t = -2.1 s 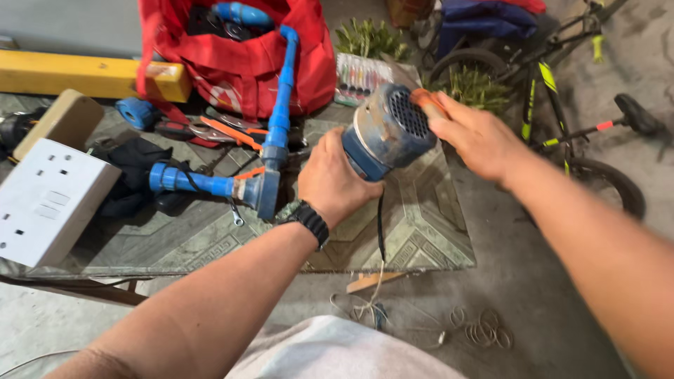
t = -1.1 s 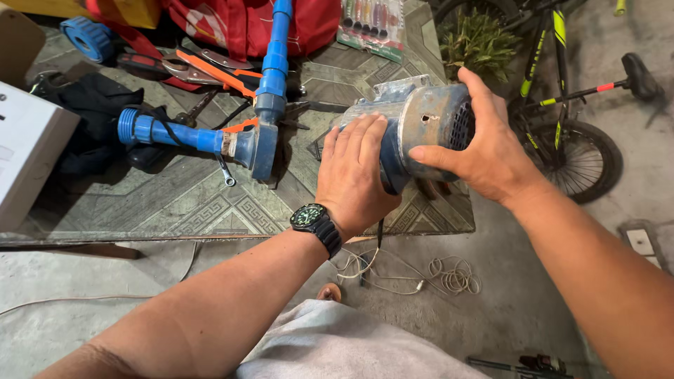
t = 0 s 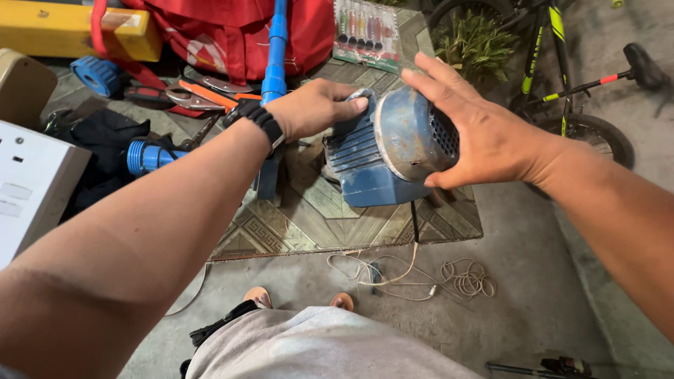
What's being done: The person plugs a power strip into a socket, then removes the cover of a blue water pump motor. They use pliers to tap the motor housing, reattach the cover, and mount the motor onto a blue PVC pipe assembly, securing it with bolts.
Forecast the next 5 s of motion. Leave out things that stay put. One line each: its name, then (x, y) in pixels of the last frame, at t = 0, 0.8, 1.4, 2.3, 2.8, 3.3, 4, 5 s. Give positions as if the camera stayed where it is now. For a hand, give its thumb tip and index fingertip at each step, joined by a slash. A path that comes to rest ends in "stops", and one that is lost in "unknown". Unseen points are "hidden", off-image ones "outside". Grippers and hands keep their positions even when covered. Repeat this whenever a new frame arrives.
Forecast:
blue water pump motor: (371, 147) (393, 162) (388, 161) (378, 156) (378, 152) (381, 147) (385, 146) (376, 142)
round vented motor fan cover: (417, 133) (438, 138) (442, 143) (433, 137) (429, 135) (424, 137) (426, 134) (416, 133)
worn orange-handled pliers: (441, 197) (441, 197) (441, 186) (441, 173) (450, 172) (498, 179) (487, 182) (532, 164)
left hand: (365, 106)/(367, 104) (387, 132)/(368, 134) (407, 147)/(400, 73) (395, 156)/(386, 77) (404, 156)/(381, 69) (394, 157)/(379, 68) (389, 155)/(382, 68) (382, 150)/(369, 66)
right hand: (433, 186)/(409, 73) (424, 158)/(450, 75) (443, 155)/(453, 90) (424, 183)/(436, 161) (448, 154)/(436, 165) (483, 172)/(472, 178) (461, 184)/(457, 198) (480, 166)/(479, 175)

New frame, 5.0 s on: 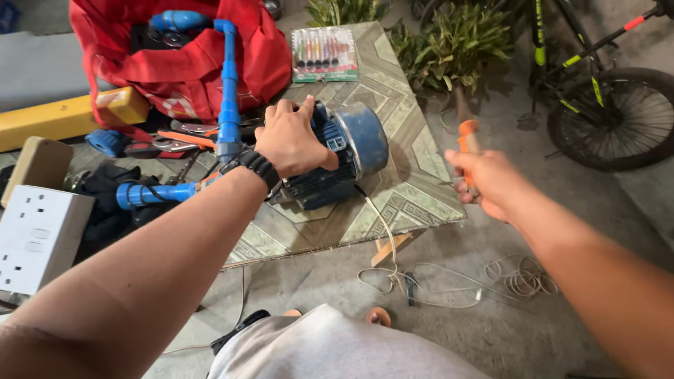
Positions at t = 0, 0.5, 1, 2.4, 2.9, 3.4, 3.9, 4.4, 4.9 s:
blue water pump motor: (329, 158) (312, 158) (319, 162) (325, 161) (324, 162) (298, 125) (319, 127) (325, 150) (319, 154)
round vented motor fan cover: (363, 140) (354, 132) (384, 128) (366, 132) (367, 132) (290, 52) (296, 63) (346, 93) (326, 147)
worn orange-handled pliers: (468, 142) (404, 177) stops
left hand: (332, 164)/(305, 94) (322, 147)/(299, 100) (323, 154)/(306, 92) (327, 154)/(305, 95) (326, 158)/(307, 93) (253, 109)/(266, 101) (269, 125)/(287, 120) (308, 107)/(319, 125) (305, 91)/(306, 156)
right hand: (448, 154)/(455, 163) (394, 119)/(389, 127) (365, 100)/(347, 112) (360, 114)/(339, 116) (366, 108)/(343, 117) (408, 38)/(351, 63) (368, 86)/(366, 60) (373, 133)/(350, 137) (373, 126)/(333, 158)

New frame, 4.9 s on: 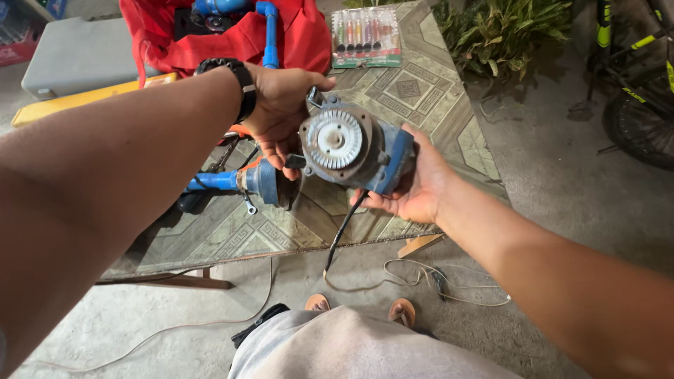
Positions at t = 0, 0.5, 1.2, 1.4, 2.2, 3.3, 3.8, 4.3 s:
blue water pump motor: (350, 151) (346, 134) (345, 139) (343, 141) (344, 123) (342, 146) (344, 143) (340, 139)
round vented motor fan cover: (356, 143) (338, 182) stops
left hand: (338, 84)/(336, 152) (305, 92)/(303, 111) (353, 107)/(327, 64) (357, 105)/(317, 70) (352, 79)/(352, 50) (360, 105)/(356, 85) (356, 113)/(384, 74) (350, 99)/(376, 44)
right hand: (407, 122)/(363, 155) (391, 118)/(358, 160) (376, 124)/(381, 92) (372, 126)/(381, 78) (373, 133)/(370, 92) (366, 150)/(394, 87) (373, 150)/(392, 88) (372, 149)/(386, 90)

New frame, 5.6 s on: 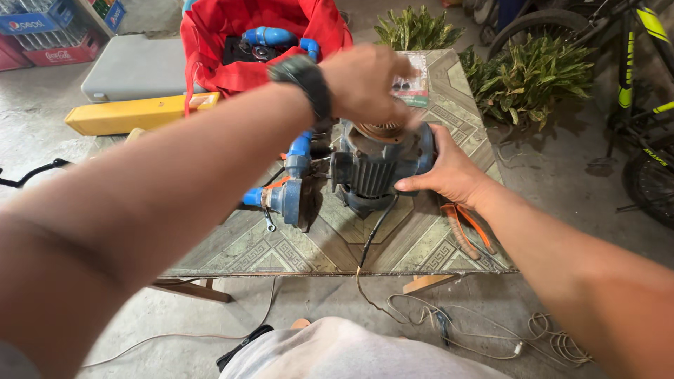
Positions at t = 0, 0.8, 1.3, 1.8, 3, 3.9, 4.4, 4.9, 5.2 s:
blue water pump motor: (377, 163) (376, 160) (375, 158) (372, 155) (351, 177) (409, 172) (388, 187) stops
round vented motor fan cover: (369, 203) (369, 203) (423, 193) (432, 176) (403, 176) (391, 216) (382, 225) stops
blue PVC pipe assembly with pump head: (295, 187) (295, 187) (287, 175) (251, 176) (224, 180) (240, 170) (296, 141) (451, 65) (394, 103)
left hand: (413, 117)/(393, 87) (392, 56)/(352, 72) (305, 132)/(296, 144) (280, 112)/(276, 117) (258, 124)/(251, 124) (258, 106)/(251, 107) (361, 65)/(344, 57) (430, 68)/(430, 31) (356, 16)/(351, 5)
right hand: (400, 187)/(417, 129) (399, 191)/(417, 130) (396, 178)/(397, 112) (405, 166)/(395, 102) (382, 187)/(348, 142) (448, 199)/(439, 137) (494, 86)/(498, 18) outside outside/(577, 3)

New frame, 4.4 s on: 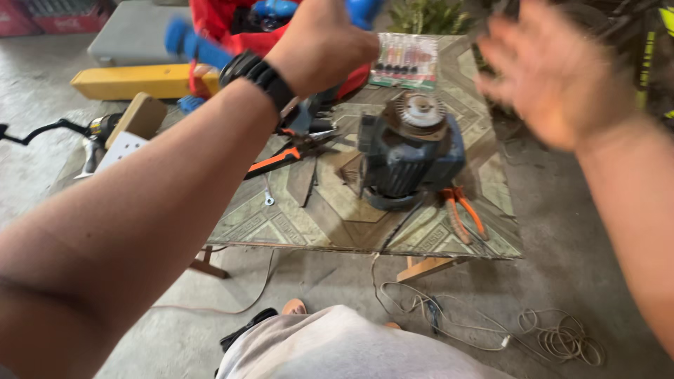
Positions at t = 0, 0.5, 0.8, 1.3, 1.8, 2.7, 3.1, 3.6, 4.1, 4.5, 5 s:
blue PVC pipe assembly with pump head: (305, 105) (467, 30) (404, 70) (425, 82) (429, 106) (422, 106) (422, 112) (423, 111) (428, 111) (424, 109) (423, 112)
left hand: (372, 36)/(355, 26) (445, 41)/(448, 0) outside outside (387, 3)/(391, 5) (380, 142)/(385, 92) (385, 132)/(389, 99) (390, 99)/(399, 81) (393, 102)/(406, 90) (373, 137)/(384, 93) (389, 140)/(389, 98)
right hand: (511, 62)/outside outside outside (516, 79)/outside (454, 154)/(466, 91) (449, 152)/(468, 90) (453, 155)/(468, 90) (450, 155)/(461, 89) (453, 157)/(463, 85) (431, 154)/(446, 87) (433, 155)/(449, 95)

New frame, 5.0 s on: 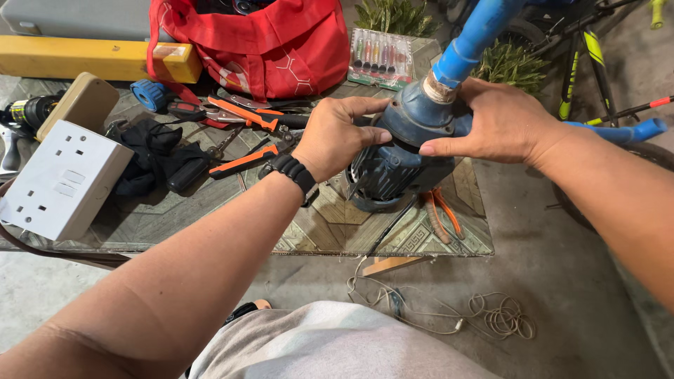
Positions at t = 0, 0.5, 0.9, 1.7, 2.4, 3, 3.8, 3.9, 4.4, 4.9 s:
dark metal bolt: hidden hidden (302, 182) (302, 182) (307, 193) (311, 203) (367, 172) (390, 162) (433, 139) (467, 133)
pair of dark metal bolts: hidden hidden hidden hidden hidden hidden (333, 148) (350, 142) (382, 160) (418, 146)
left hand: (388, 139)/(390, 97) (301, 112)/(299, 104) (303, 204)/(286, 199) (277, 193)/(273, 189) (291, 192)/(292, 185) (279, 198)/(282, 184) (327, 153)/(334, 145) (342, 146)/(349, 142) (389, 132)/(397, 133) (409, 110)/(437, 121)
right hand: (430, 156)/(443, 99) (428, 160)/(434, 105) (425, 151)/(441, 88) (433, 202)/(444, 204) (305, 211)/(316, 180) (317, 204)/(315, 199) (363, 182)/(357, 159) (390, 170)/(381, 149) (459, 132)/(447, 126) (484, 139)/(478, 131)

